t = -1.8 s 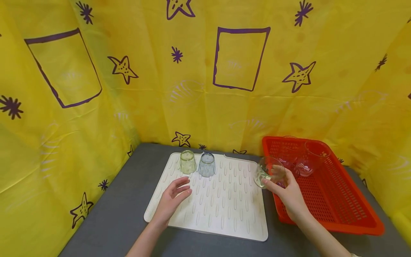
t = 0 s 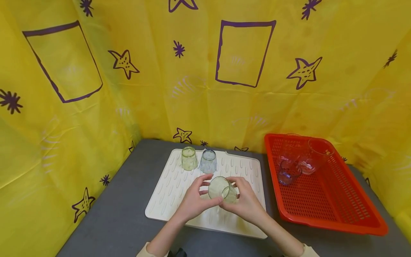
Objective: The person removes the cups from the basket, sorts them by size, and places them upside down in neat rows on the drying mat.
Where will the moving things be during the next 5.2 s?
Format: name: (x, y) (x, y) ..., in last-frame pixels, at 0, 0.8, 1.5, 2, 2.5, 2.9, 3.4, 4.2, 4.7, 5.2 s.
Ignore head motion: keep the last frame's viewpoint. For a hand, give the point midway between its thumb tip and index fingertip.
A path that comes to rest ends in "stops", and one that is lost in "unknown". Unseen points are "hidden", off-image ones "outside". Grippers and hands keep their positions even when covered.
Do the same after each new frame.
small green glass: (222, 191) (222, 193) (221, 189) (221, 190) (224, 180) (229, 172) (232, 166) stops
left hand: (216, 187) (214, 192) (208, 186) (207, 188) (188, 185) (166, 184) (158, 186) (160, 188) unknown
right hand: (220, 193) (218, 196) (227, 188) (225, 190) (231, 178) (232, 168) (231, 161) (230, 160) (231, 160) (237, 157)

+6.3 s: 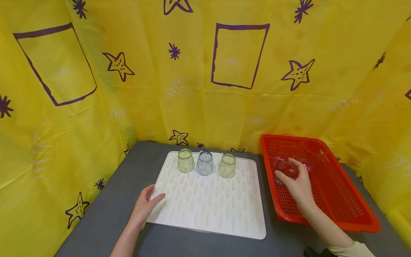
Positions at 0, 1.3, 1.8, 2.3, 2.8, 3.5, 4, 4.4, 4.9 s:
small blue glass: (283, 176) (283, 176) (284, 175) (285, 176) (288, 172) (291, 171) (274, 170) (254, 173) (237, 182)
right hand: (283, 167) (285, 175) (287, 174) (286, 173) (288, 170) (292, 168) (273, 170) (252, 174) (235, 182)

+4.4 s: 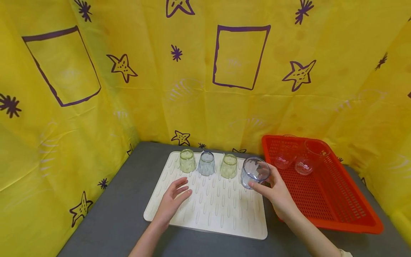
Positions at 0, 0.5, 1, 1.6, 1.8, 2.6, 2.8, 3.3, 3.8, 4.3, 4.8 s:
small blue glass: (255, 173) (238, 181) (228, 189) (218, 197) (218, 199) (221, 192) (221, 191) (222, 193) (221, 199) stops
left hand: (186, 186) (199, 188) (208, 189) (216, 196) (218, 198) (208, 188) (207, 187) (207, 189) (209, 197) stops
right hand: (253, 174) (236, 182) (226, 190) (218, 200) (217, 202) (221, 195) (221, 193) (221, 195) (223, 199) (223, 198) (224, 196)

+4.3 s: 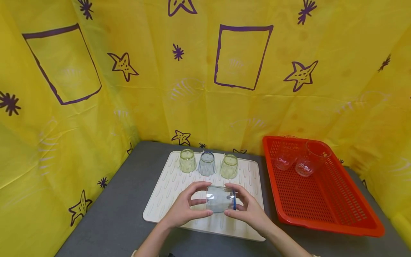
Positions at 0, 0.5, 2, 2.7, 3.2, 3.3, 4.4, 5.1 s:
small blue glass: (221, 199) (220, 197) (250, 170) stops
left hand: (209, 199) (208, 197) (160, 193) stops
right hand: (223, 199) (225, 196) (249, 166) (251, 166) (240, 172) (239, 174) (304, 151) (326, 146)

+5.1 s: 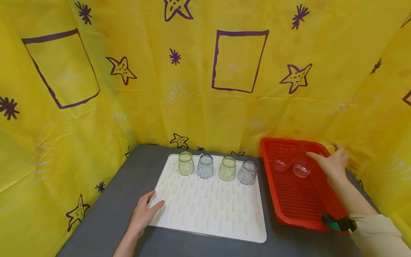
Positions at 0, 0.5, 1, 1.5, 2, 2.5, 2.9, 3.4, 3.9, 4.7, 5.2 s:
tall clear glass: (308, 160) (308, 160) (309, 160) (309, 160) (312, 160) (319, 158) (323, 158) (307, 159) (279, 167) (245, 187) (230, 197)
right hand: (322, 147) (321, 152) (317, 153) (315, 153) (315, 158) (331, 152) (335, 150) (323, 154) (290, 162) (249, 182) (233, 192)

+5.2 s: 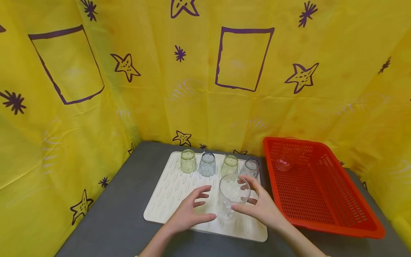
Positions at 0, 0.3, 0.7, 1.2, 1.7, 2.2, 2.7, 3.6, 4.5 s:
tall clear glass: (232, 196) (228, 200) (225, 201) (221, 199) (220, 193) (222, 193) (224, 197) (220, 193) (208, 184)
left hand: (211, 202) (221, 204) (222, 204) (216, 199) (209, 190) (208, 191) (203, 191) (198, 192) (166, 182)
right hand: (234, 192) (229, 195) (226, 197) (228, 195) (226, 198) (226, 199) (228, 202) (230, 192) (217, 180)

